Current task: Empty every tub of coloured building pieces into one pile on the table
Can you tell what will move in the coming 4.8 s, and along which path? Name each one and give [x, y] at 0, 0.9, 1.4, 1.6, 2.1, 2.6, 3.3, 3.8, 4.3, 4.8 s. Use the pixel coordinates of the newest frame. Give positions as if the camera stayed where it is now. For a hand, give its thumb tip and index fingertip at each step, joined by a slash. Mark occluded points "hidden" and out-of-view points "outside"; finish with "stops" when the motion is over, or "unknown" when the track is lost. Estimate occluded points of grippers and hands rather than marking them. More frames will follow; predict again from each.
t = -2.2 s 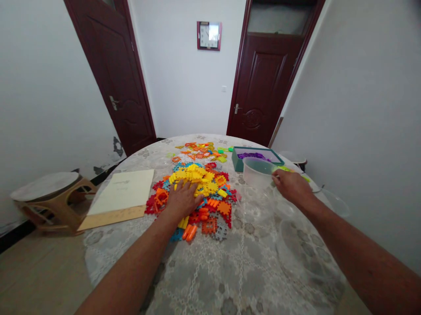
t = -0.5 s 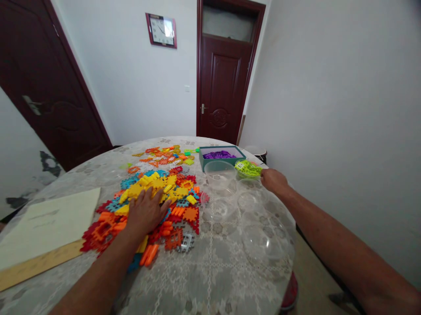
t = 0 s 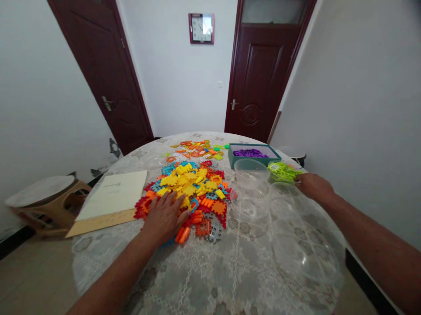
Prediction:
clear plastic tub: [284, 175] [290, 168] [260, 160] [217, 178] [167, 186] [188, 165] [299, 162] [286, 174] [283, 175] [281, 176]
lime green building pieces: [284, 171] [290, 164] [260, 156] [217, 170] [163, 190] [172, 195] [185, 179] [192, 176] [189, 178] [185, 181]
left hand: [188, 209]/[185, 196] [189, 212]/[184, 198] [175, 202]/[173, 189] [157, 200]/[161, 187] [129, 202]/[143, 190] [158, 205]/[158, 190] [186, 193]/[183, 182] [191, 188]/[188, 178] [190, 189]/[185, 177] [186, 197]/[181, 185]
right hand: [297, 183]/[295, 183] [303, 172]/[304, 175] [281, 171]/[281, 168] [237, 186]/[235, 184] [177, 194]/[184, 196] [198, 185]/[202, 187] [324, 173]/[319, 170] [302, 178]/[302, 178] [297, 183]/[297, 187] [293, 176]/[289, 174]

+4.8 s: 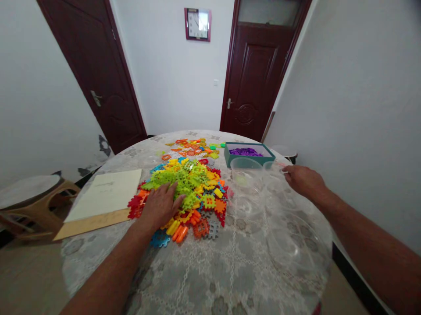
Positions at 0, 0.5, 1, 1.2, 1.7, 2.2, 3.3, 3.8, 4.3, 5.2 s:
lime green building pieces: [182, 180] [187, 172] [185, 176] stops
single lime green building piece: [241, 180] [241, 180] [241, 180] [242, 175] [243, 173] [245, 164] hidden hidden hidden hidden
teal cardboard box: [249, 155] [249, 155] [249, 155] [249, 155] [249, 155] [249, 155] [246, 155] [247, 155] [248, 155] [248, 132]
purple building pieces: [246, 152] [246, 152] [246, 152] [246, 152] [246, 152] [246, 152] [246, 152] [243, 153] [244, 153] [238, 129]
left hand: [183, 196]/[177, 184] [198, 180]/[193, 174] [205, 180]/[198, 175] [204, 182]/[197, 176] [190, 200]/[189, 188] [192, 203]/[191, 191] [186, 195]/[182, 187] [182, 197]/[184, 189] [181, 198]/[184, 191] [177, 193]/[177, 183]
right hand: [286, 174]/[283, 172] [246, 175]/[242, 173] unknown

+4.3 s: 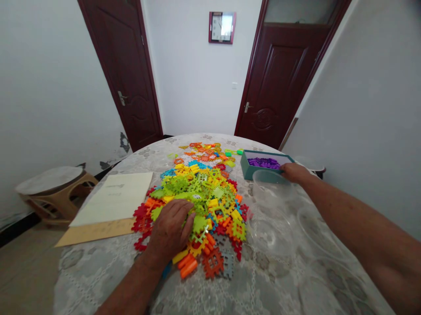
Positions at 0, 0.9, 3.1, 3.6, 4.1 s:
teal cardboard box: [268, 165] [277, 142] [202, 183] [214, 175] hidden
purple building pieces: [264, 164] [266, 138] [203, 237] [188, 204] [188, 204]
left hand: [192, 215]/[195, 207] [188, 209]/[189, 197] [163, 227]/[162, 207] [177, 236]/[169, 212] [181, 234]/[173, 213]
right hand: [280, 174]/[280, 175] [287, 153]/[286, 151] [214, 185]/[211, 187] [224, 177]/[216, 175] unknown

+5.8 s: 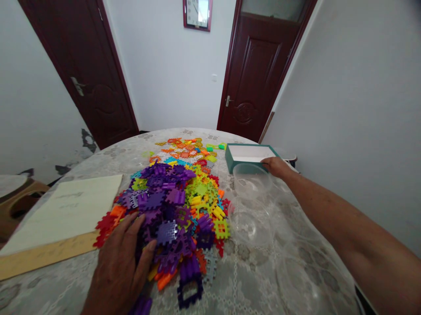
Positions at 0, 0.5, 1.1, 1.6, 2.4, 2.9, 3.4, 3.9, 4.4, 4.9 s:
clear plastic tub: [301, 219] [301, 219] [301, 219] [301, 219] [304, 234] [293, 221] [293, 226] stops
right hand: [263, 165]/[260, 165] [263, 167]/[259, 164] [296, 176]/[296, 177] [295, 176]/[294, 178] [288, 212]/[283, 212] [285, 202]/[271, 198] [351, 224]/[352, 213] [362, 248]/[365, 232] [312, 311]/[352, 281] outside

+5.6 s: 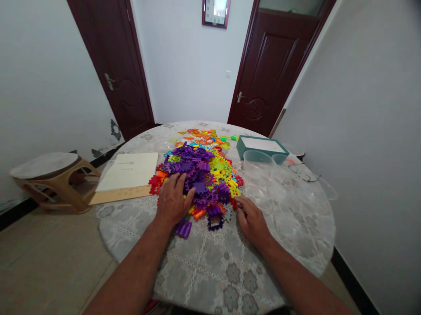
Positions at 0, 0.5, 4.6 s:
purple building pieces: [195, 174] [200, 172] [222, 176]
left hand: [193, 189]/[187, 174] [213, 171]/[207, 160] [160, 289]/[148, 268]
right hand: [240, 210]/[232, 200] [237, 211]/[229, 205] [236, 244]/[226, 229]

